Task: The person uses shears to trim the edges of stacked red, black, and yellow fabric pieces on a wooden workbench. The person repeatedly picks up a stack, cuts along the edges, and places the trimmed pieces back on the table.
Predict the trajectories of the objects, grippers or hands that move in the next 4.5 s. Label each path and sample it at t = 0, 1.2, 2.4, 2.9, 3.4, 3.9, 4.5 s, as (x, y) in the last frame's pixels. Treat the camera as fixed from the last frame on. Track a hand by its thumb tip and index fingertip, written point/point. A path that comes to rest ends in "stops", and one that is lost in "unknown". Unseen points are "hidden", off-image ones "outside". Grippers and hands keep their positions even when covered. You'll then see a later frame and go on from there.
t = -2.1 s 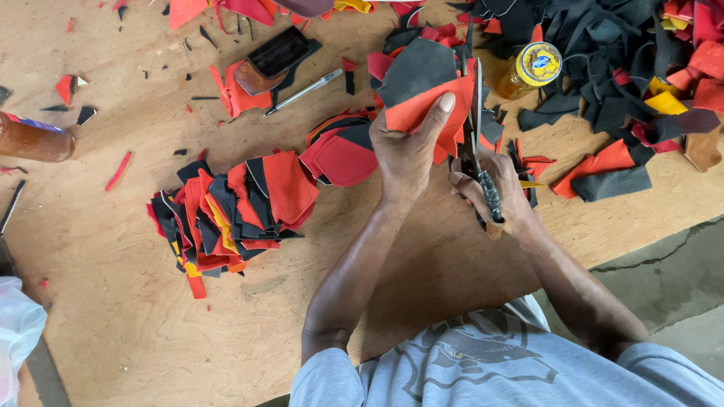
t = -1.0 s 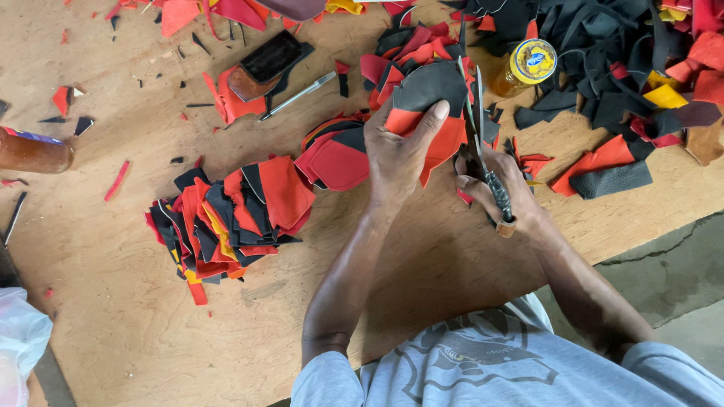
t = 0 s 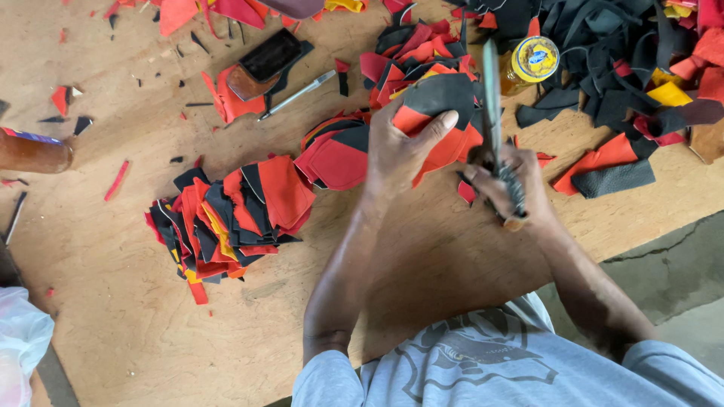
large metal shears: (497, 147) (478, 160) (481, 166) (488, 175) (485, 170) (485, 176) (520, 192)
red and black fabric piece: (438, 118) (423, 110) (433, 126) (443, 121) (439, 140) (434, 154) (478, 161)
left hand: (457, 118)/(451, 97) (436, 101)/(430, 83) (452, 117)/(443, 105) (452, 106)/(436, 91) (453, 122)/(450, 110) (449, 132)/(440, 132) (503, 144)/(499, 132)
right hand: (467, 169)/(485, 178) (456, 187)/(460, 181) (469, 190)/(473, 184) (480, 197)/(488, 200) (469, 193)/(481, 186) (479, 199)/(485, 199) (505, 214)/(515, 213)

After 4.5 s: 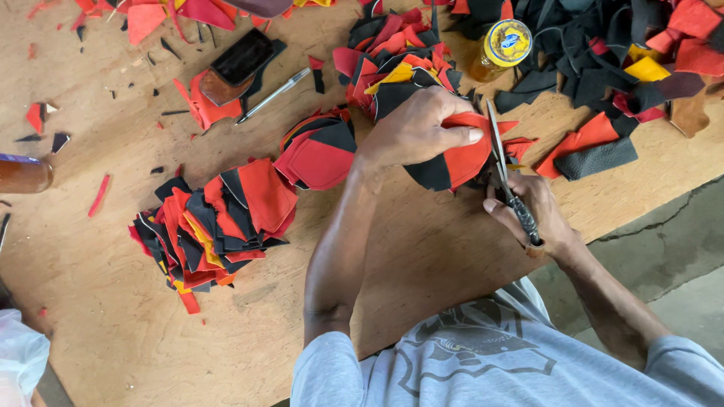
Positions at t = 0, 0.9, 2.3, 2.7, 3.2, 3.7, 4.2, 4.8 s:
large metal shears: (503, 181) (511, 148) (477, 149) (463, 156) (455, 150) (452, 144) (445, 144) (451, 135)
red and black fabric piece: (455, 154) (357, 157) (311, 169) stops
red fabric piece with black corner: hidden (457, 125) (405, 70) (377, 70) (378, 67) (372, 64) (365, 65) (380, 67)
left hand: (479, 135)/(475, 122) (359, 145)/(364, 131) (397, 87)/(389, 60) (402, 92)/(378, 55) (406, 94)/(392, 60) (406, 92)/(383, 51) (404, 91)/(373, 48) (418, 100)/(393, 57)
right hand: (489, 204)/(500, 202) (487, 175)/(494, 186) (459, 176)/(469, 179) (445, 186)/(455, 176) (441, 179)/(451, 191) (433, 172)/(439, 174) (432, 174)/(432, 170) (434, 161)/(441, 161)

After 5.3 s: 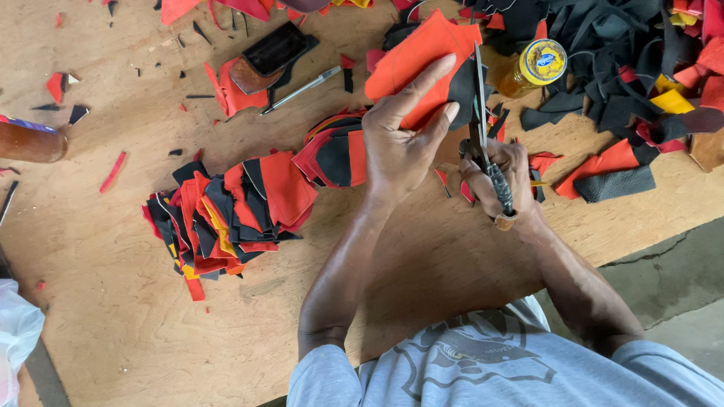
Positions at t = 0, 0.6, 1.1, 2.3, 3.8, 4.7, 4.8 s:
large metal shears: (482, 138) (497, 135) (505, 144) (485, 145) (491, 169) (501, 161) (502, 161)
red fabric piece with black corner: (428, 68) (457, 85) (459, 92) (431, 83) (450, 91) (469, 112) (461, 114)
left hand: (458, 107)/(446, 64) (464, 130)/(473, 83) (458, 131)/(462, 70) (445, 99)/(437, 79) (450, 104)/(444, 89) (461, 113)/(446, 92) (457, 110)/(446, 93)
right hand: (468, 165)/(471, 171) (475, 162)/(481, 161) (485, 168)/(486, 178) (458, 172)/(461, 163) (482, 190)/(487, 196) (482, 184)/(486, 186) (485, 189)/(489, 189)

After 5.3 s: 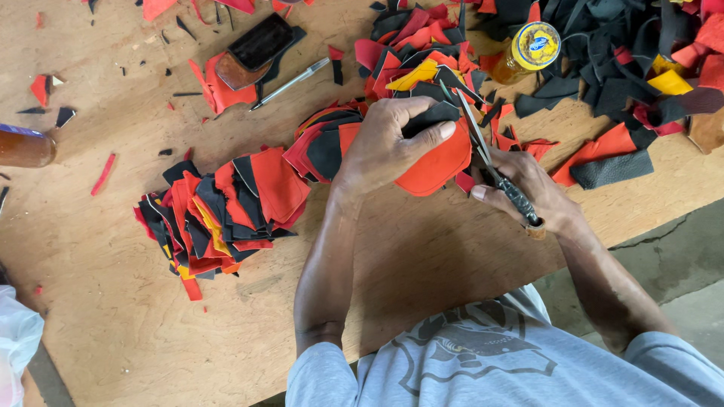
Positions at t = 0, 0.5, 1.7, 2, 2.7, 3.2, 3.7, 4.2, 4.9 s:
large metal shears: (489, 164) (497, 174) (490, 149) (487, 146) (527, 137) (532, 133) (467, 150) (460, 146) (463, 141)
red fabric piece with black corner: (434, 150) (444, 153) (355, 168) (354, 155) stops
tan and black fabric piece: hidden hidden (441, 116) (441, 116) (453, 118) (452, 73) (396, 45) (403, 46) (406, 49)
left hand: (454, 129)/(444, 123) (460, 140)/(455, 132) (374, 164)/(334, 97) (374, 160)/(345, 97) (438, 134)/(415, 97) (431, 76)/(430, 66) (418, 66)/(395, 42) (422, 68)/(399, 33) (424, 71)/(401, 32)
right hand: (473, 194)/(490, 188) (487, 194)/(503, 197) (475, 173)/(486, 176) (472, 172)/(482, 174) (504, 161)/(515, 168) (504, 158)/(508, 164) (445, 179)/(449, 178) (439, 168)/(443, 168) (445, 165)/(448, 168)

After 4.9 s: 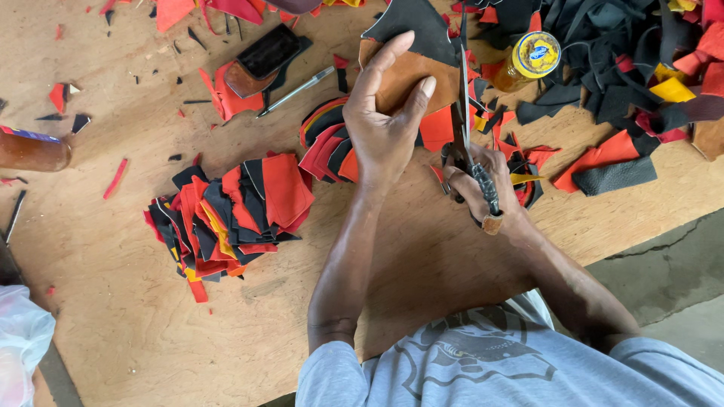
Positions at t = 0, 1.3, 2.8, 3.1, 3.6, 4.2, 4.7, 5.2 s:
large metal shears: (467, 147) (477, 145) (488, 147) (497, 151) (511, 159) (587, 97) (548, 95) (476, 145)
tan and black fabric piece: (411, 59) (432, 73) (447, 96) (457, 102) (476, 130) (483, 147) (443, 83) (416, 75)
left hand: (428, 80)/(405, 43) (448, 93)/(431, 43) (458, 118)/(465, 78) (468, 127)/(475, 85) (482, 152)/(500, 108) (484, 148)/(489, 97) (477, 91)/(473, 73) (446, 84)/(437, 63)
right hand: (449, 171)/(452, 173) (461, 167)/(459, 175) (467, 171)/(473, 177) (479, 173)/(479, 181) (491, 182)/(492, 188) (515, 144)/(531, 121) (498, 129)/(491, 120) (454, 171)/(457, 168)

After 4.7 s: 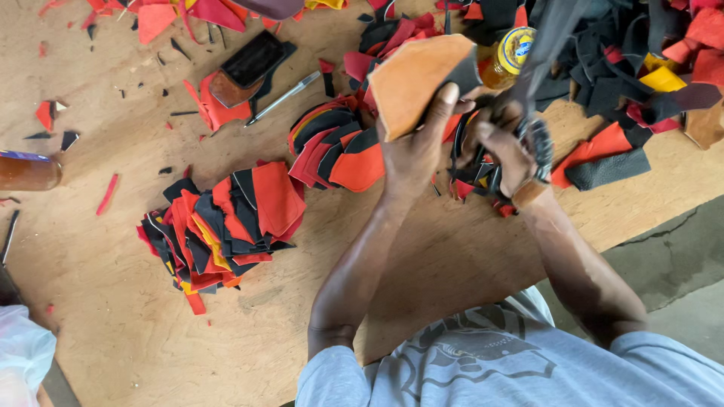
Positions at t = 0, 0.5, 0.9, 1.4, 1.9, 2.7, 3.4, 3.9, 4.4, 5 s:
large metal shears: (527, 90) (459, 143) (462, 142) (464, 131) (468, 141) (462, 145) (466, 144) (468, 144) (498, 173) (512, 156)
tan and black fabric piece: (421, 84) (393, 78) (395, 81) (407, 86) (401, 86) (403, 93) (405, 97) (415, 115) (440, 140) (412, 164)
left hand: (455, 91)/(450, 72) (423, 86)/(413, 64) (425, 90)/(417, 67) (430, 97)/(423, 83) (428, 97)/(420, 77) (422, 97)/(412, 70) (420, 99)/(414, 74) (426, 102)/(426, 84) (455, 126)/(453, 116) (414, 170)/(414, 145)
right hand: (479, 126)/(473, 118) (438, 171)/(442, 167) (448, 167)/(449, 175) (444, 156)/(449, 153) (459, 164)/(463, 170) (445, 175)/(450, 164) (453, 170)/(458, 177) (455, 169)/(457, 158) (492, 199)/(496, 198) (489, 179)/(500, 196)

